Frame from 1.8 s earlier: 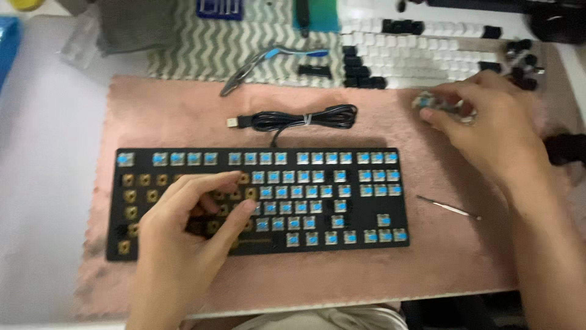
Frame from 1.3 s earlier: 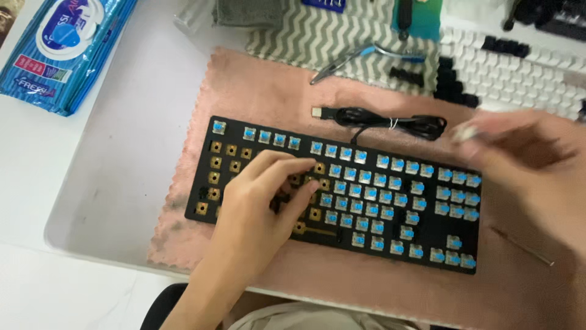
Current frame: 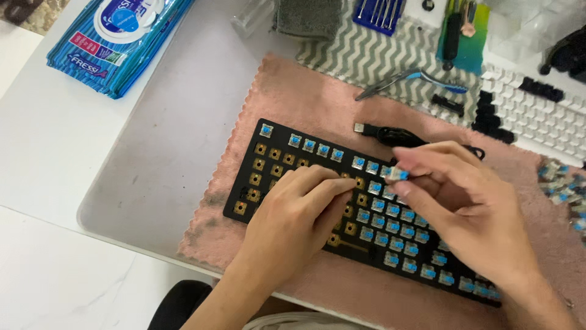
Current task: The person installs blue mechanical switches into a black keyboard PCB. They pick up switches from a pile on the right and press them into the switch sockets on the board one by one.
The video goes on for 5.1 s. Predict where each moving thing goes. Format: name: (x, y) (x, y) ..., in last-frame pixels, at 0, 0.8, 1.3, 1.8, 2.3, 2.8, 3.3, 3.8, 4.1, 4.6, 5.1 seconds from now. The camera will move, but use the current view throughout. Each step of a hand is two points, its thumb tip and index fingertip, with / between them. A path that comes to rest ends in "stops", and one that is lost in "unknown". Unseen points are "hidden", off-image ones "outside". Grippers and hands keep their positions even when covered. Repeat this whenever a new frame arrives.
blue mechanical switch: (396, 174) (364, 200) stops
blue mechanical switch: hidden hidden hidden hidden hidden (555, 185) (542, 196) (445, 197) (379, 189) (361, 182) (360, 181)
left hand: (346, 193)/(353, 184) (340, 189)/(351, 176) (339, 189)/(348, 178) (353, 199)/(361, 191) (332, 233)/(372, 200) (323, 224)/(368, 196) (339, 234)/(370, 198) (336, 239)/(362, 203) (340, 240)/(359, 206) (337, 243)/(359, 206) (334, 244)/(361, 206)
right hand: (400, 191)/(393, 155) (367, 206)/(363, 197) (369, 203)/(369, 197) (363, 199)/(364, 202) (568, 203)/(563, 190) (550, 194)/(571, 177) (539, 213)/(551, 189) (467, 211)/(437, 177) (382, 195)/(377, 180) (368, 187)/(371, 189) (373, 180)/(368, 189)

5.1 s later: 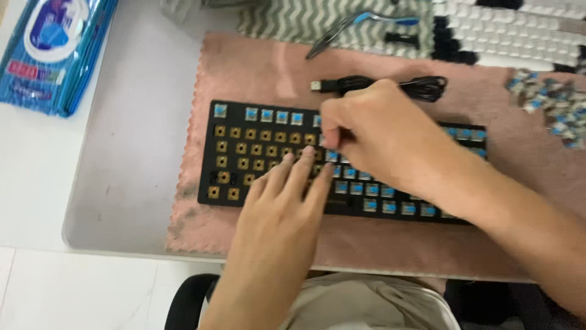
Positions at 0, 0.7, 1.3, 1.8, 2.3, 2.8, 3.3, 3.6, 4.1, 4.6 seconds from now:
blue mechanical switch: hidden (528, 89) (470, 122) (369, 138) (339, 134) (316, 135) (312, 142) (311, 142) hidden hidden
left hand: (312, 207)/(329, 164) (308, 182)/(330, 142) (298, 184)/(321, 142) (255, 184)/(269, 158) (251, 186)/(266, 161) (258, 190)/(268, 175) (264, 190)/(274, 165) (267, 188)/(276, 170) (266, 188)/(275, 170) (270, 189)/(278, 163)
right hand: (338, 137)/(333, 147) (528, 97)/(539, 83) (494, 126)/(462, 116) (389, 132)/(374, 139) (355, 128)/(339, 120) (320, 143)/(313, 120) (313, 147)/(311, 137) (312, 147)/(309, 137) (314, 151)/(303, 142) (315, 148)/(306, 149)

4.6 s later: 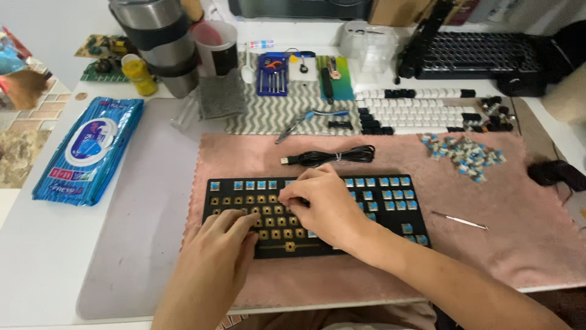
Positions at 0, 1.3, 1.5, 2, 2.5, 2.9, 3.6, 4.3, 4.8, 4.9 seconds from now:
blue mechanical switch: hidden hidden hidden hidden hidden hidden (329, 210) (287, 227) (294, 235) (305, 216)
left hand: (254, 237)/(260, 216) (303, 227)/(295, 190) (323, 230)/(323, 192) (378, 211)/(384, 199) (375, 191)/(407, 206) (359, 186)/(377, 184) (314, 219)/(323, 219) (284, 235)/(291, 229) (285, 235)/(292, 232) (266, 225)/(274, 210)
right hand: (288, 203)/(280, 205) (434, 169)/(428, 143) (434, 172)/(424, 145) (438, 171)/(430, 165) (439, 163)/(435, 164) (429, 165)/(422, 175) (332, 218)/(320, 205) (298, 236)/(285, 187) (304, 240)/(295, 232) (312, 219)/(306, 215)

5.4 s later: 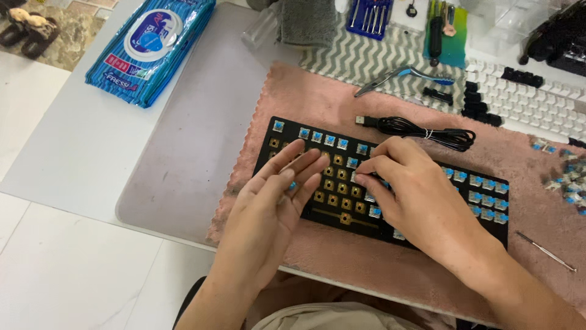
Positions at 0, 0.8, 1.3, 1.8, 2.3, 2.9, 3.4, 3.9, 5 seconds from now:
blue mechanical switch: hidden hidden (340, 196) (366, 227) (366, 229) (370, 195) (356, 192) (357, 193) hidden
blue mechanical switch: hidden hidden (290, 206) (303, 217) (306, 220) (288, 194) (300, 176) hidden (359, 201)
left hand: (290, 171)/(304, 144) (311, 179)/(327, 154) (354, 212)/(344, 191) (364, 235)/(359, 186) (367, 238)/(366, 200) (311, 177)/(316, 150) (303, 181)/(306, 148) (310, 175)/(317, 166) (352, 216)/(355, 182)
right hand: (359, 180)/(359, 172) (372, 175)/(360, 165) (370, 193)/(359, 182) (382, 230)/(371, 218) (379, 237)/(378, 219) (381, 195)/(379, 188) (362, 196)/(364, 190) (358, 197)/(371, 189) (371, 203)/(370, 200)

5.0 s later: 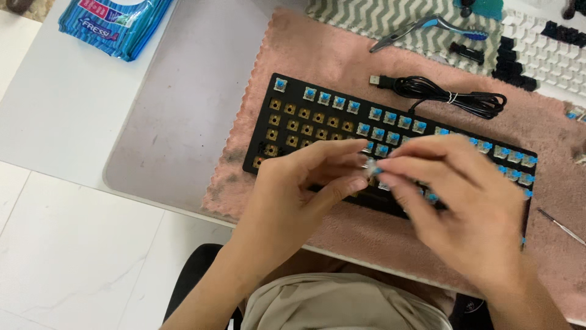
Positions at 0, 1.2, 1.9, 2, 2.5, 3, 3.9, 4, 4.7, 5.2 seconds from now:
blue mechanical switch: hidden hidden hidden hidden (585, 160) (584, 164) (362, 190) (356, 186) (346, 189) (349, 191)
left hand: (362, 184)/(367, 146) (325, 177)/(366, 151) (375, 194)/(386, 166) (377, 188)/(379, 163) (392, 174)/(386, 134) (373, 162)/(373, 125) (303, 191)/(324, 176) (303, 191)/(320, 178) (275, 186)/(299, 157) (343, 185)/(330, 122)
right hand: (384, 171)/(383, 167) (376, 179)/(381, 178) outside outside outside (585, 172)/outside (369, 204)/(364, 191) (374, 194)/(359, 184) (350, 194)/(352, 190) (457, 198)/(472, 164)

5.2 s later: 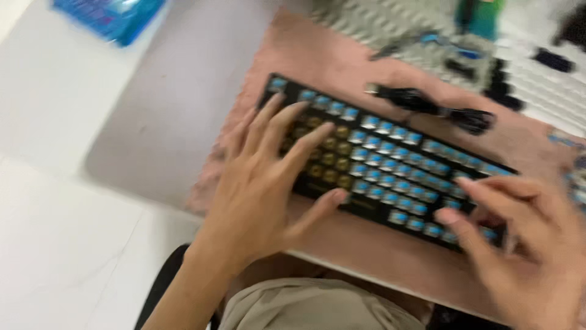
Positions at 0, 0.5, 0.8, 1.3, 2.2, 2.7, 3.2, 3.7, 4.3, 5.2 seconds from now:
blue mechanical switch: hidden hidden hidden hidden hidden (333, 185) (300, 178) (286, 161) (286, 169) (285, 176)
handful of blue switches: hidden hidden hidden outside (362, 197) (278, 207) (227, 195) (205, 185) (174, 155) (200, 144)
left hand: (342, 191)/(333, 127) (347, 194)/(343, 118) (338, 186)/(329, 111) (345, 164)/(337, 103) (381, 155)/(394, 156) (327, 187)/(348, 168) (300, 192)/(298, 156) (268, 171)/(272, 146) (129, 123)/(179, 103) (184, 120)/(211, 101)
right hand: (448, 210)/(465, 179) outside (578, 204)/outside outside (409, 211)/(421, 200) (348, 202)/(333, 156) (324, 181)/(316, 158) (306, 168)/(292, 153) (287, 172)/(289, 175) (286, 183)/(283, 173)

